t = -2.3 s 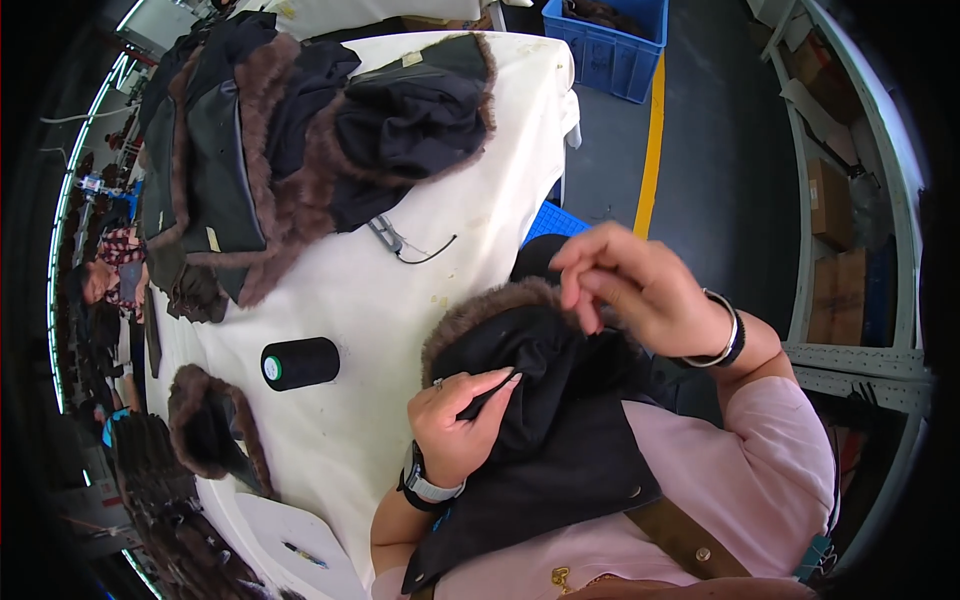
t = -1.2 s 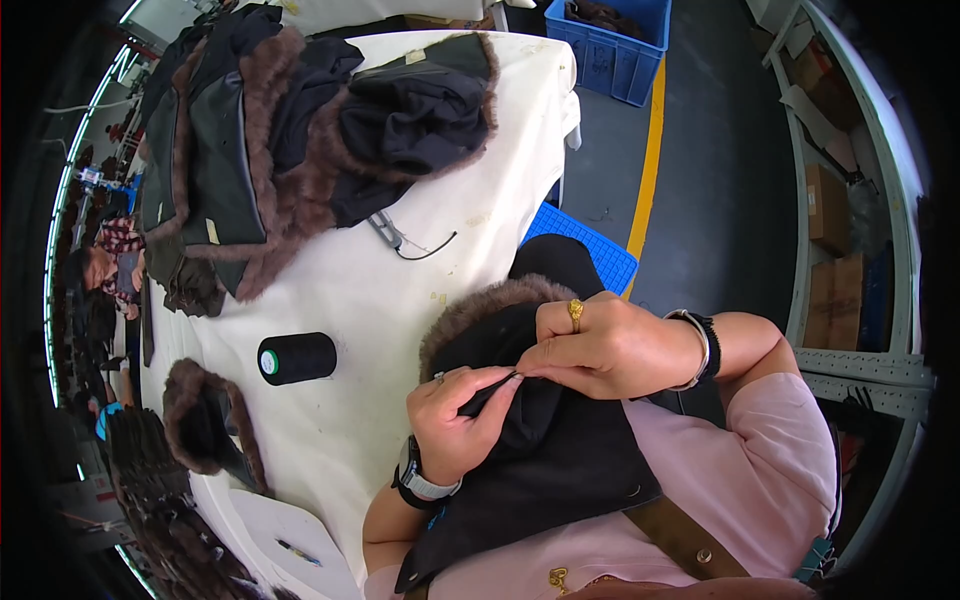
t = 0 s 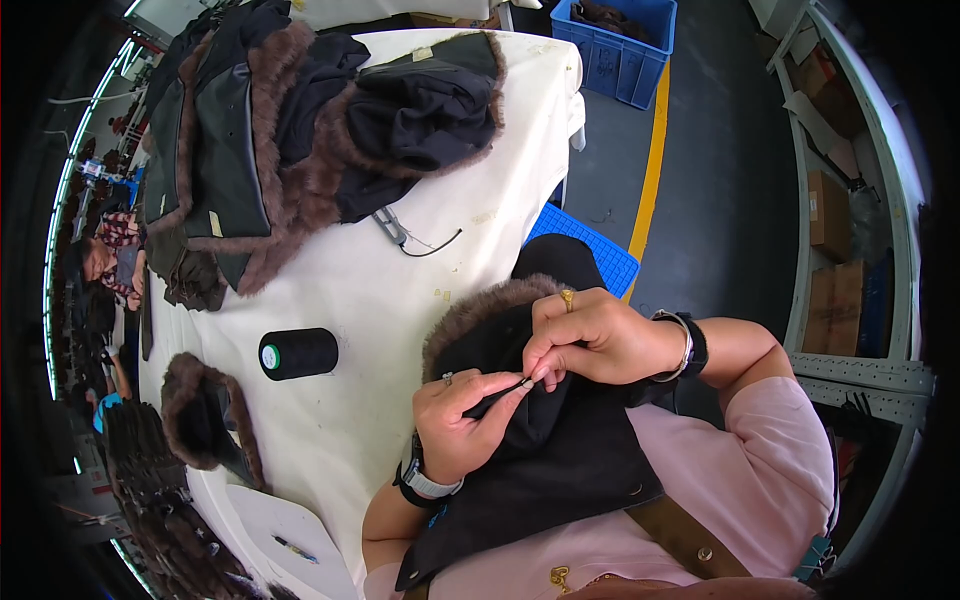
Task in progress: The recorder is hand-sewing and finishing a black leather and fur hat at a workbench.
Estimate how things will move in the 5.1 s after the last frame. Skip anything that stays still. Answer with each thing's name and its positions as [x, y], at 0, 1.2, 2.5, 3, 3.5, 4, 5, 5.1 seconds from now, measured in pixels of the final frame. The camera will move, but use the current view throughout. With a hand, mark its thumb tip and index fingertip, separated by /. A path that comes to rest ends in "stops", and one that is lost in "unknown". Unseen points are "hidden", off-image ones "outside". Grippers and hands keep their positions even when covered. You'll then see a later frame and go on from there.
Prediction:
sewing needle with black thread: [525, 378] [523, 377] [517, 378] [499, 378] hidden hidden [507, 369] [508, 367]
left hand: [518, 387]/[511, 376] [517, 385]/[511, 377] [517, 382]/[511, 374] [512, 380]/[504, 374] [516, 377]/[508, 372] [504, 376]/[497, 368] stops
right hand: [539, 364]/[530, 369] [540, 365]/[527, 368] [526, 373]/[526, 363] [535, 392]/[509, 371] [861, 130]/[837, 120] [543, 328]/[530, 279] [520, 372]/[515, 360] [521, 370]/[516, 359]

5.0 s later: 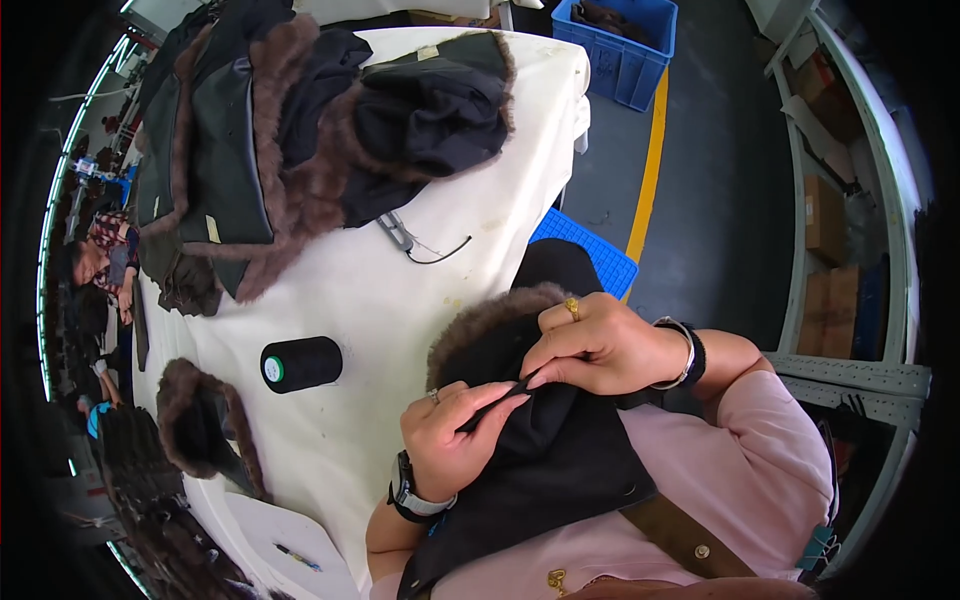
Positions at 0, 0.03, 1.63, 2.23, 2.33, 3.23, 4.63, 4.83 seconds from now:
sewing needle with black thread: [523, 381] [525, 379] [526, 354] [526, 358] [527, 358] [530, 364] stops
left hand: [513, 393]/[506, 384] [514, 392]/[507, 381] [520, 368]/[512, 359] [520, 371]/[513, 360] [521, 372]/[514, 360] stops
right hand: [537, 384]/[532, 373] [538, 382]/[533, 371] [567, 342]/[537, 344] [568, 344]/[538, 350] [565, 344]/[540, 349] [543, 358]/[537, 358] [543, 365]/[536, 360] [541, 372]/[536, 359]

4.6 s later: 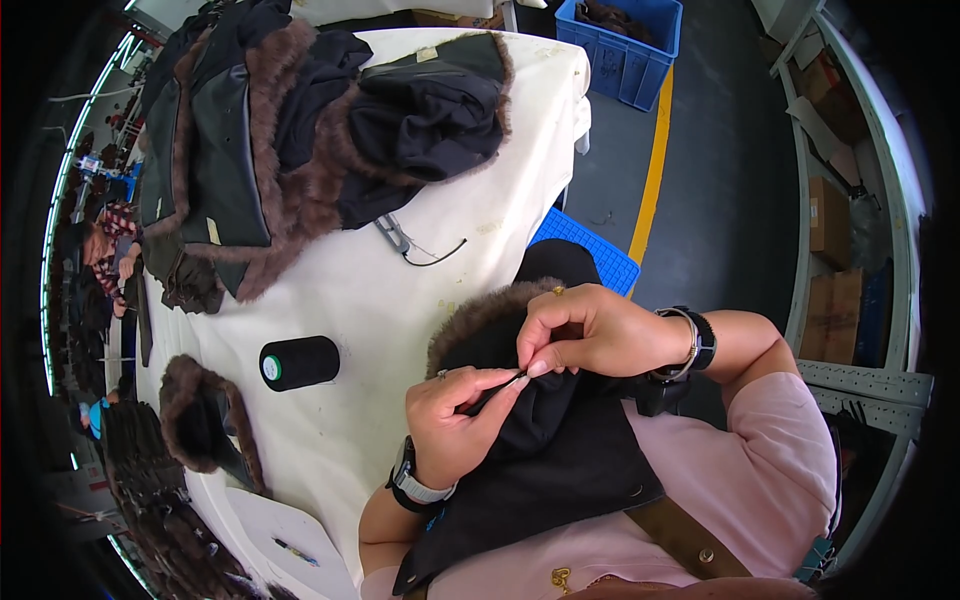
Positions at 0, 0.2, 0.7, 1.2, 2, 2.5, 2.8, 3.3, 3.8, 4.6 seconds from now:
sewing needle with black thread: [521, 374] [521, 372] [530, 366] [529, 367] [494, 395] [512, 388] hidden hidden hidden [515, 374]
left hand: [517, 380]/[510, 369] [517, 380]/[510, 370] [516, 379]/[508, 370] [517, 382]/[509, 373] [518, 386]/[503, 388] [517, 383]/[510, 381] [520, 383]/[504, 382] [517, 377]/[507, 371] [517, 379]/[509, 371] [509, 385]/[502, 375]
right hand: [532, 370]/[525, 365] [529, 378]/[525, 364] [546, 353]/[547, 348] [547, 361]/[546, 355] [518, 401]/[507, 390] [527, 391]/[520, 380] [519, 422]/[512, 417] [792, 206]/[758, 201] [825, 137]/[794, 107] [564, 375]/[524, 377]

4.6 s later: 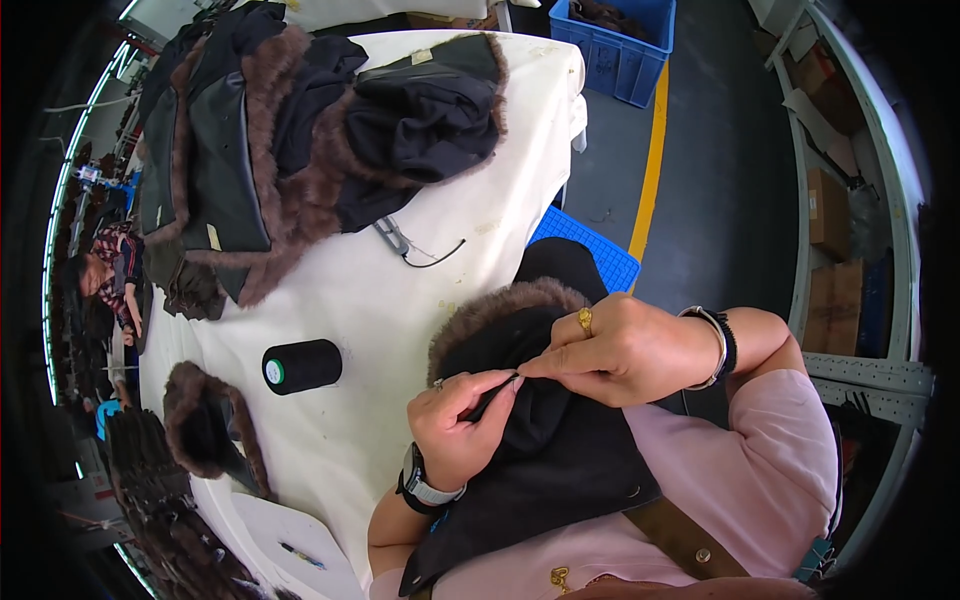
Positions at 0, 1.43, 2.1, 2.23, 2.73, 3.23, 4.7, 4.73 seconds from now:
sewing needle with black thread: [516, 372] [523, 380] [520, 379] [523, 378] [527, 372] [517, 383] [711, 132] [760, 95]
right hand: [565, 371]/[524, 374] [559, 366]/[535, 374] [562, 353]/[527, 370] [555, 353]/[528, 371] [541, 363]/[546, 349] [534, 376]/[523, 370] [693, 162]/[674, 170] [757, 136]/[741, 145]

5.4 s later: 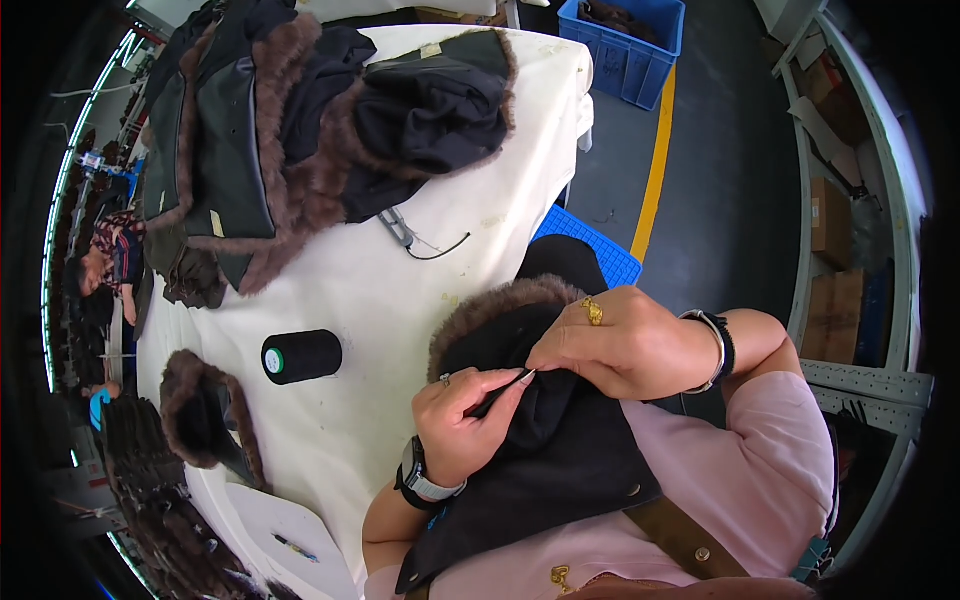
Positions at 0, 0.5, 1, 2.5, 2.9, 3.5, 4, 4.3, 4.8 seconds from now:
sewing needle with black thread: [526, 371] [528, 371] [556, 312] [530, 373] stops
right hand: [562, 353]/[535, 355] [558, 374]/[541, 370] [581, 292]/[569, 289] [555, 371]/[545, 369] [555, 372]/[544, 370] unknown

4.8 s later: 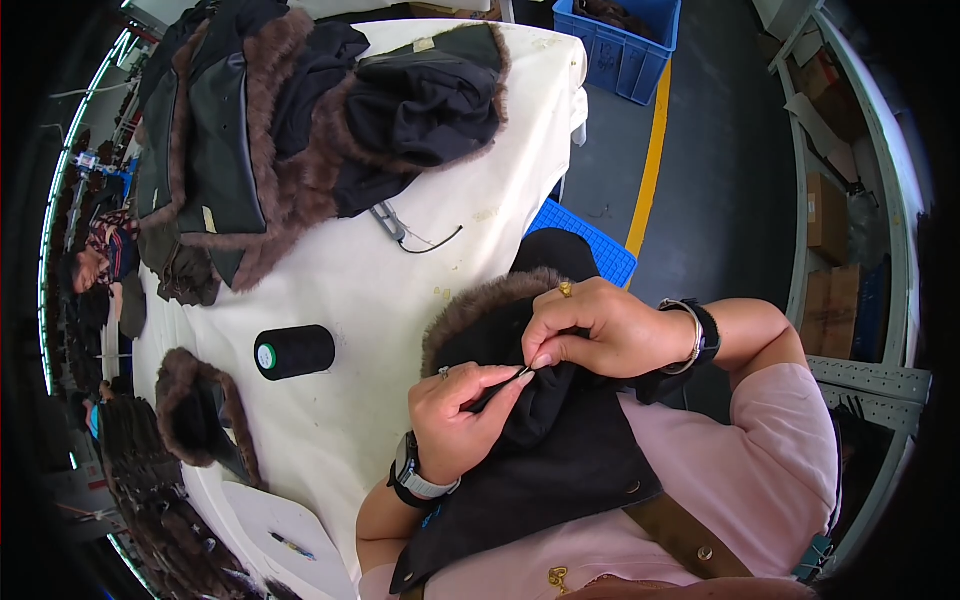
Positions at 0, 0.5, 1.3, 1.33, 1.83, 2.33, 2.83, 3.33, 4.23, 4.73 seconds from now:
right hand: [542, 359]/[535, 357] [533, 367]/[534, 359] [545, 362]/[547, 360] [548, 360]/[547, 359] [533, 362]/[542, 354] [532, 371]/[529, 357] [533, 369]/[533, 357] [540, 351]/[543, 347] [539, 423]/[540, 410] unknown

